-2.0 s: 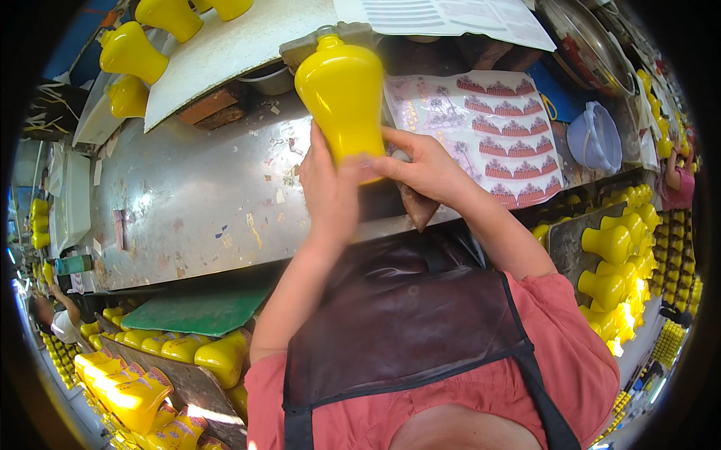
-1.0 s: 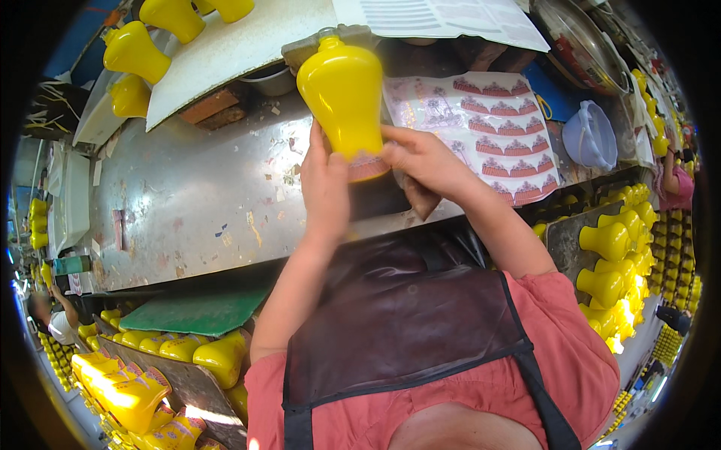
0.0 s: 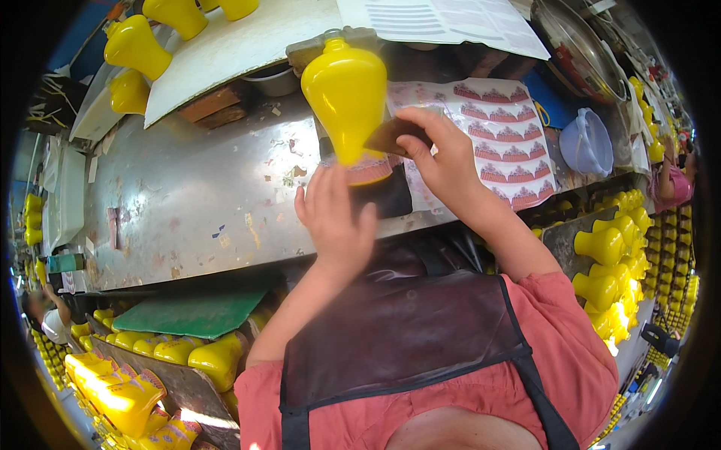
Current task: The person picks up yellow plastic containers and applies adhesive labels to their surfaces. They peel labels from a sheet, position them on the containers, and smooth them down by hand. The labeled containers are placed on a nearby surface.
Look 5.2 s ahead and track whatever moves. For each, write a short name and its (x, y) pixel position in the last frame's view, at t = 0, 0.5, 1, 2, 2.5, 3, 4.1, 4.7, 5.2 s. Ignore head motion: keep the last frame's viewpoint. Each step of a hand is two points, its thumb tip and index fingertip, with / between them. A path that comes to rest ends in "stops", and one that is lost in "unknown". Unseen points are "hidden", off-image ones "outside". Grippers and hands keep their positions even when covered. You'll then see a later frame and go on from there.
flat brown squeegee: (392, 137) (402, 251) (406, 239) (416, 212) (425, 196) (423, 200) (424, 215) (420, 208) (423, 209)
left hand: (371, 207)/(339, 164) (369, 203)/(338, 162) (370, 205)/(335, 160) (358, 174)/(340, 116) (366, 173)/(335, 114) (361, 171)/(321, 122) (360, 177)/(324, 118) (355, 155)/(309, 115) (336, 156)/(307, 117)
right hand: (406, 136)/(403, 115) (390, 207)/(397, 146) (364, 175)/(385, 101) (372, 180)/(369, 105) (388, 161)/(390, 137) (396, 151)/(399, 155) (398, 161)/(390, 125) (377, 157)/(370, 143) (387, 151)/(369, 131)

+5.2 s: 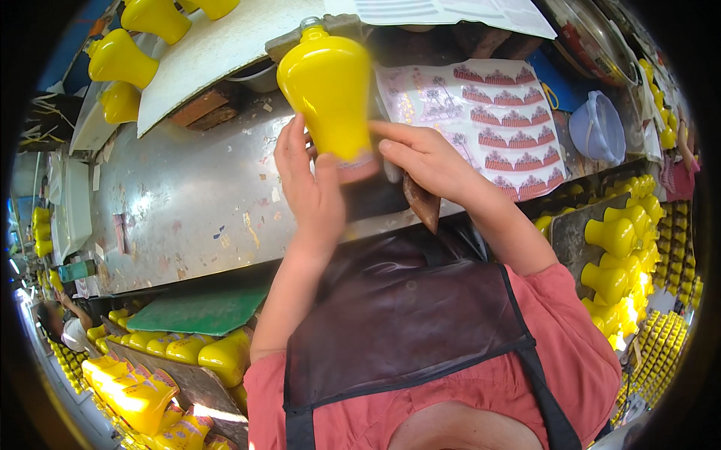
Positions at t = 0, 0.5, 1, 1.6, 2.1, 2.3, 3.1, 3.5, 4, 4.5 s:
flat brown squeegee: (421, 204) (416, 206) (408, 206) (411, 204) (408, 204) (408, 204) (379, 152) (343, 146) (368, 131) (343, 129)
left hand: (327, 153)/(294, 114) (333, 161)/(306, 119) (334, 157)/(306, 118) (341, 157)/(305, 116) (344, 159)/(306, 118) (345, 159)/(307, 117) (366, 166)/(308, 119) (368, 167)/(311, 123) (361, 173)/(315, 123) (361, 161)/(315, 121)
right hand: (380, 144)/(362, 122) (368, 158)/(367, 113) (364, 154)/(366, 116) (369, 150)/(361, 113) (366, 149)/(362, 114) (365, 149)/(362, 114) (387, 146)/(381, 119) (357, 160)/(337, 151) (386, 147)/(365, 127) (354, 147)/(339, 134)

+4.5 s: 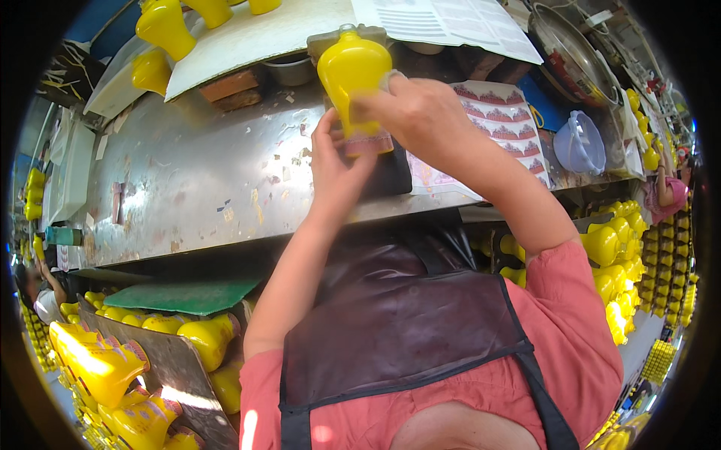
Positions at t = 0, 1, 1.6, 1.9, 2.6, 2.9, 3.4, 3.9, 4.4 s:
flat brown squeegee: (365, 110) (397, 151) (408, 160) (409, 148) (404, 157) (390, 137) (408, 140) (407, 163) (400, 166)
left hand: (371, 149)/(334, 112) (370, 143)/(341, 102) (372, 156)/(342, 95) (373, 163)/(333, 104) (375, 161)/(346, 99) (379, 160)/(341, 97) (375, 156)/(349, 96) stops
right hand: (371, 127)/(361, 113) (406, 140)/(412, 121) (411, 153)/(412, 132) (406, 150)/(407, 128) (410, 151)/(408, 134) (400, 140)/(395, 125) (410, 137)/(405, 115) (410, 149)/(409, 133) (408, 157)/(408, 140)

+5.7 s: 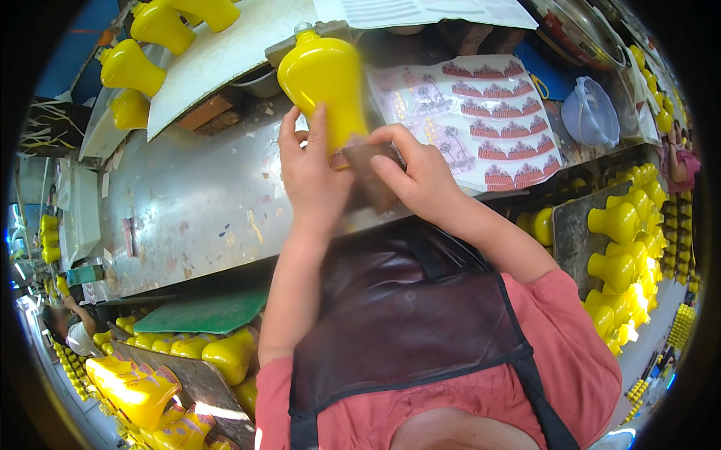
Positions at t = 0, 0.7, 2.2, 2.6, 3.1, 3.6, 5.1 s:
flat brown squeegee: (371, 173) (376, 141) (353, 119) (353, 105) (363, 118) (380, 154) (314, 160)
left hand: (346, 157)/(320, 106) (356, 157)/(303, 114) (348, 167)/(296, 117) (323, 165)/(299, 122) (320, 159)/(297, 119) (345, 163)/(290, 124) (352, 168)/(312, 127)
right hand: (383, 160)/(378, 140) (387, 138)/(377, 117) (363, 116)/(348, 90) (363, 110)/(354, 82) (366, 137)/(369, 115) (382, 173)/(373, 155) (349, 154)/(327, 140)

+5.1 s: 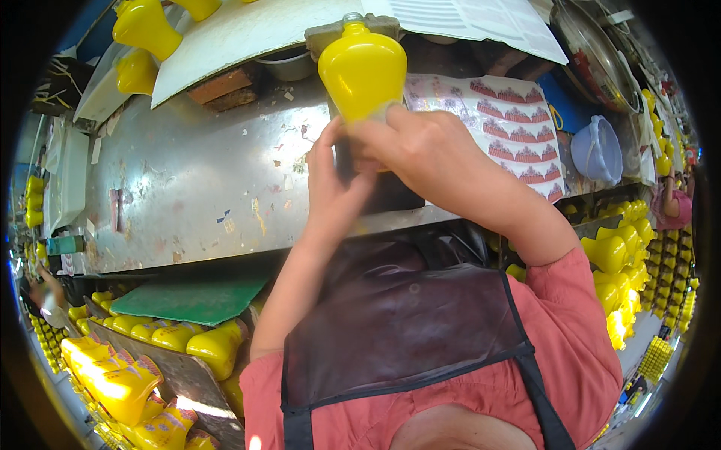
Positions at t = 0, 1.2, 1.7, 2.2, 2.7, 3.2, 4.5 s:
flat brown squeegee: (345, 156) (403, 146) (405, 146) (405, 137) (412, 121) (388, 156) (390, 135)
left hand: (374, 169)/(337, 120) (358, 103)/(314, 72) (355, 89)/(326, 64) (325, 59)/(332, 54) (323, 64)/(330, 59) (324, 72)/(320, 60) (330, 71)/(335, 61)
right hand: (381, 156)/(363, 138) (406, 147)/(409, 119) (408, 145)/(413, 119) (406, 138)/(409, 112) (412, 131)/(414, 105) (401, 149)/(397, 125) (405, 140)/(401, 115)

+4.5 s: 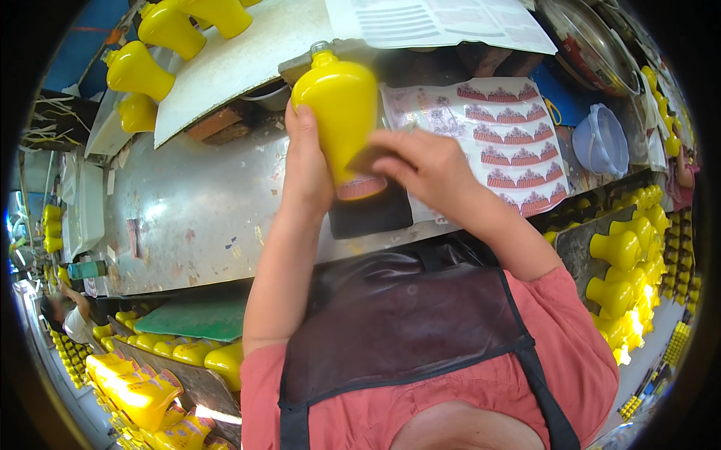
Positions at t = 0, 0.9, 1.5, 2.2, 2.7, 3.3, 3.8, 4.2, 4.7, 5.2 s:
yellow vase-shaped bottle: (340, 121) (340, 118) (342, 117) (341, 115) (337, 123) (335, 122) (340, 124) (336, 126) (331, 133) (330, 132)
flat brown squeegee: (370, 160) (389, 157) (381, 140) (359, 224) (503, 177) (486, 219) (481, 173) (533, 95) (526, 78) (524, 79)
left hand: (306, 103)/(315, 89) (327, 136)/(308, 110) (343, 159)/(315, 122) (340, 140)/(296, 106) (332, 155)/(299, 118) (333, 149)/(314, 115) (337, 149)/(315, 114) (334, 160)/(308, 121) (328, 159)/(304, 127) (325, 157)/(306, 127)
right hand: (386, 162)/(378, 139) (391, 154)/(392, 121) (383, 151)/(375, 122) (371, 218)/(359, 210) (486, 130)/(476, 149) (478, 175)/(477, 174) (474, 124)/(472, 117) (528, 54)/(527, 48) (517, 51)/(516, 48) (514, 52)/(515, 49)

